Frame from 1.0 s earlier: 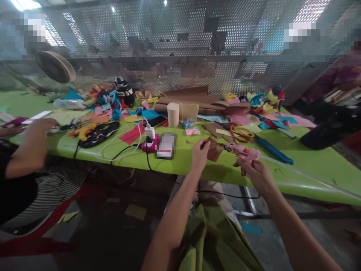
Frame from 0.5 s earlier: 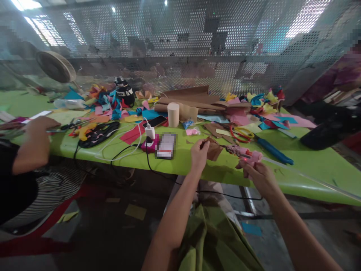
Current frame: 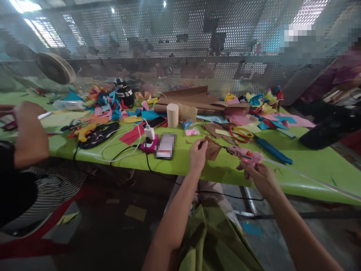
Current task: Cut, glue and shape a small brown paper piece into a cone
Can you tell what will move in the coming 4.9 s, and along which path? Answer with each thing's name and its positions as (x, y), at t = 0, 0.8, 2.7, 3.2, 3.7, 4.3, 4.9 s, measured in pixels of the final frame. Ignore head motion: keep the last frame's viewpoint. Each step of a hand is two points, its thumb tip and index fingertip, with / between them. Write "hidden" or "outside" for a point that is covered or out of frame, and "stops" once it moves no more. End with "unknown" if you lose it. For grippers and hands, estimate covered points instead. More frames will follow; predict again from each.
pink hot glue gun: (250, 157) (251, 157) (303, 145) (302, 151) stops
left hand: (207, 141)/(209, 143) (206, 141)/(208, 142) (208, 140)/(206, 139) (211, 142)/(207, 140) (212, 144)/(210, 141) (215, 147)/(217, 144) (216, 147)/(217, 145)
right hand: (240, 161)/(238, 169) (240, 162)/(238, 170) (294, 139)/(300, 145) (270, 148)/(271, 148) (217, 157)/(213, 147) stops

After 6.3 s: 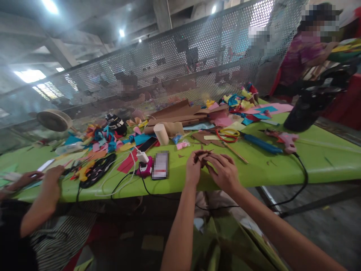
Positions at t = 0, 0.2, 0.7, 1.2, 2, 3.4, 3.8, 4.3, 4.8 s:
small brown paper piece: (202, 157) (202, 157) (202, 157) (202, 158) (202, 159) (205, 172) (207, 175) (209, 178) (211, 178)
left hand: (205, 155)/(203, 153) (204, 155)/(203, 154) (205, 156)/(203, 155) (205, 157)/(204, 155) (205, 157)/(201, 156) (211, 170)/(210, 170) (213, 173)/(211, 172) (214, 174)/(212, 174) (212, 175)/(212, 175)
right hand: (209, 163)/(201, 156) (209, 164)/(201, 157) (209, 164)/(202, 158) (209, 164)/(203, 158) (213, 158)/(212, 148) (213, 171)/(212, 167) (216, 173)/(216, 173) (218, 175)/(214, 173) (220, 175)/(216, 169)

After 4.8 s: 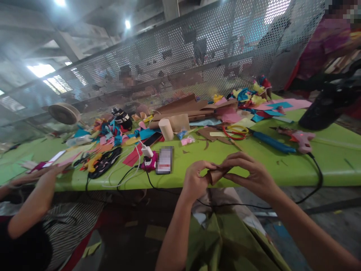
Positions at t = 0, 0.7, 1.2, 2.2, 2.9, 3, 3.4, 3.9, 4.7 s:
small brown paper piece: (216, 175) (216, 179) (216, 182) (221, 182) (220, 186) stops
left hand: (217, 172)/(217, 172) (224, 176)/(221, 173) (227, 179)/(226, 178) (230, 180)/(228, 176) (228, 181)/(228, 178) (227, 180)/(228, 178) (223, 179)/(223, 178) (220, 179)/(224, 180) (222, 181)/(225, 182)
right hand: (225, 172)/(222, 166) (232, 174)/(231, 173) (230, 177)/(229, 178) (241, 173)/(238, 168) (237, 178)/(232, 176) (236, 179)/(230, 175) (236, 176)/(233, 178) (234, 178)/(229, 180) (233, 180)/(227, 181)

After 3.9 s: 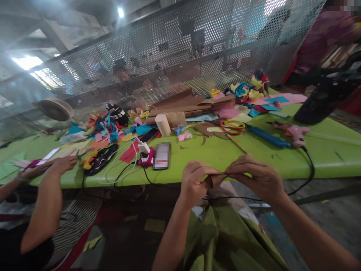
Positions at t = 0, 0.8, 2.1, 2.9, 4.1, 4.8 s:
small brown paper piece: (217, 179) (215, 180) (214, 165) (211, 159) (214, 163) (215, 161)
left hand: (216, 174)/(220, 175) (218, 175)/(221, 177) (204, 165)/(201, 159) (215, 168)/(219, 158) (213, 170)/(218, 162) (210, 167)/(213, 159)
right hand: (230, 173)/(225, 175) (228, 175)/(223, 176) (235, 165)/(232, 165) (224, 165)/(219, 155) (218, 167)/(219, 168) (217, 165)/(218, 166)

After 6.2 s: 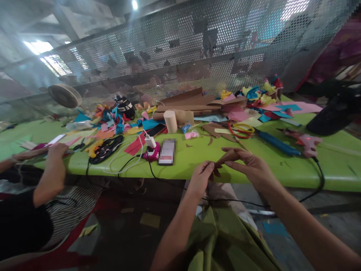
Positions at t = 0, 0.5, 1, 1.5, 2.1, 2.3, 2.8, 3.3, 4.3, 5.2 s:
small brown paper piece: (227, 157) (227, 158) (229, 159) (234, 157) (233, 157) (233, 157) (232, 159) (231, 159) (227, 155) (218, 161)
left hand: (216, 162)/(218, 172) (218, 165)/(218, 172) (217, 167)/(220, 172) (213, 167)/(217, 170) (218, 165)/(218, 171) (218, 166)/(217, 171) (222, 165)/(220, 174) (221, 166)/(221, 174) (225, 160)/(223, 168) (230, 167)/(222, 162)
right hand: (224, 162)/(222, 163) (223, 164)/(222, 165) (221, 166)/(221, 165) (225, 162)/(226, 164) (224, 162)/(225, 165) (224, 163)/(224, 166) (223, 165)/(224, 168) (223, 165)/(224, 168) (229, 159)/(230, 161) (231, 164)/(229, 158)

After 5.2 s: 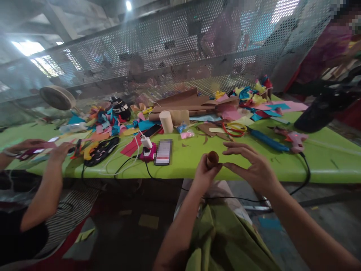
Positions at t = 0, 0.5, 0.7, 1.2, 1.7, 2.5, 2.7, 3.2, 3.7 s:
small brown paper piece: (212, 160) (213, 160) (215, 160) (218, 157) (222, 156) (221, 157) (219, 154) stops
left hand: (224, 165)/(216, 160) (223, 165)/(216, 162) (221, 166)/(215, 164) (216, 164)/(214, 165) (216, 163)/(219, 166) (220, 162)/(218, 168) (220, 159)/(216, 165) (222, 157)/(217, 161) (224, 162)/(218, 159)
right hand: (224, 162)/(222, 156) (218, 164)/(214, 160) (216, 164)/(214, 166) (220, 160)/(219, 161) (220, 160)/(220, 161) (221, 158)/(222, 160) (221, 156)/(221, 155) stops

